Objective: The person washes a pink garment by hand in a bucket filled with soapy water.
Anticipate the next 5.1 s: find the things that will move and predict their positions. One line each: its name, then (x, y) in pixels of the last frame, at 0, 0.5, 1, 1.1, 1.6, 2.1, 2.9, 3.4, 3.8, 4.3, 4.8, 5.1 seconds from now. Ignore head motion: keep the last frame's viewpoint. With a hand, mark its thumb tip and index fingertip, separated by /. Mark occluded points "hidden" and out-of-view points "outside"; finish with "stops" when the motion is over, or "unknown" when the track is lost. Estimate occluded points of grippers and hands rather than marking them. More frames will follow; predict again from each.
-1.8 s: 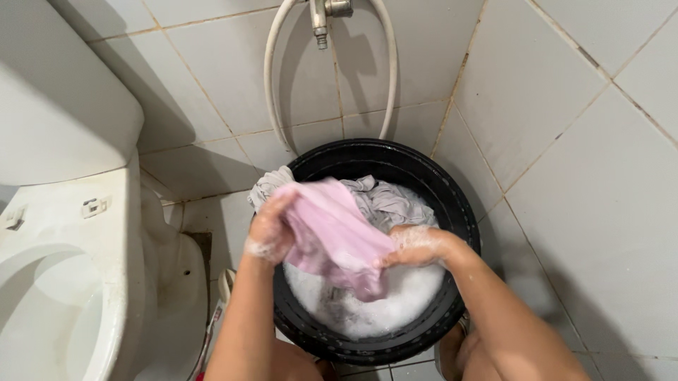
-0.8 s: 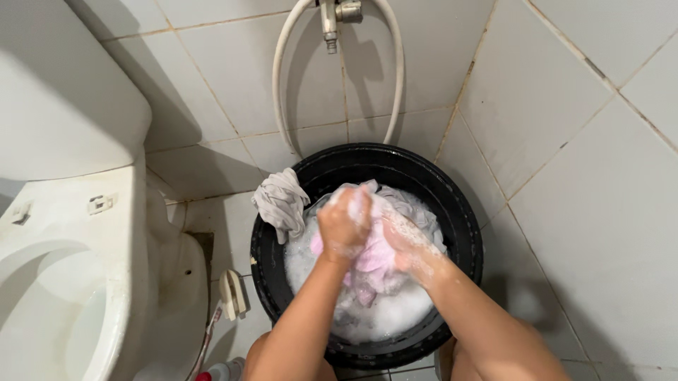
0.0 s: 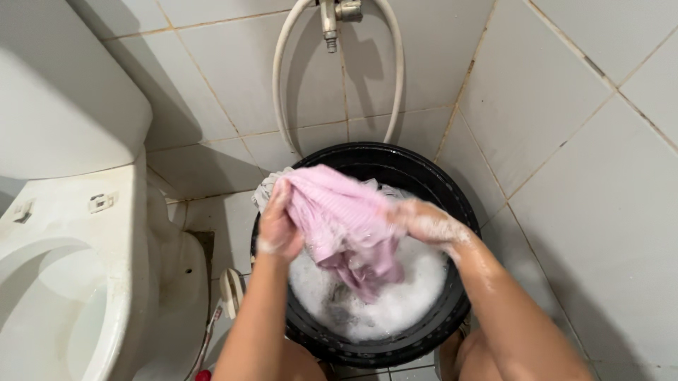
pink garment: (344, 225) (377, 243) (359, 260) (367, 268) (347, 226) (369, 230) (355, 260) (377, 231) (345, 234) (389, 255) (351, 254) (370, 243)
left hand: (292, 186)/(302, 174) (392, 194)/(385, 201) (364, 226)/(366, 234) (385, 256)/(377, 253) (283, 184)/(289, 169) (416, 227)/(408, 215) (325, 205)/(319, 201) (362, 265)/(356, 251) (301, 182)/(319, 175) (396, 221)/(391, 212) (354, 204)/(356, 196) (375, 271)/(366, 201)
right hand: (380, 214)/(373, 221) (370, 192)/(351, 202) (365, 214)/(355, 218) (365, 224)/(363, 222) (385, 207)/(376, 209) (372, 204)/(348, 208) (361, 246)/(354, 232) (367, 244)/(359, 211) (379, 207)/(375, 206) (359, 203)/(346, 202) (356, 241)/(350, 241) (365, 240)/(356, 235)

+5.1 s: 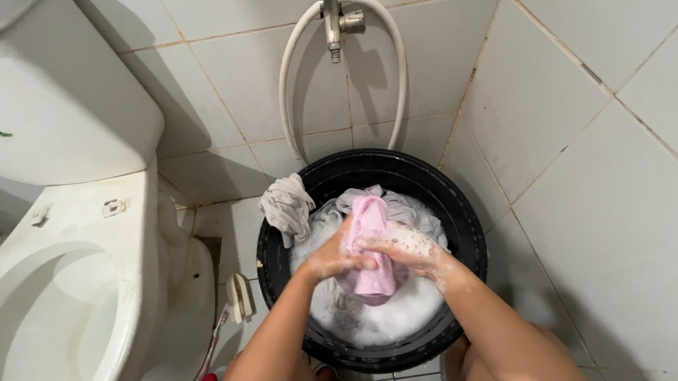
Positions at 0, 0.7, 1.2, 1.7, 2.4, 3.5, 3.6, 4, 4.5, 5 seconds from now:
pink garment: (370, 246) (353, 224) (367, 249) (347, 243) (379, 208) (360, 214) (369, 214) (345, 216) (400, 226) (393, 224)
left hand: (375, 273)/(366, 205) (306, 206)/(310, 195) (362, 204)/(355, 184) (321, 192)/(323, 200) (302, 179)/(325, 179) (387, 233)/(384, 214) (368, 229)/(358, 218) (321, 209)/(317, 202) (384, 263)/(388, 230) (399, 289)/(409, 273)
right hand: (365, 243)/(356, 239) (402, 203)/(395, 203) (365, 214)/(351, 217) (368, 213)/(350, 212) (442, 169)/(417, 170) (398, 201)/(347, 187) (416, 194)/(363, 190) (415, 210)/(409, 228) (381, 210)/(359, 214) (395, 210)/(379, 202)

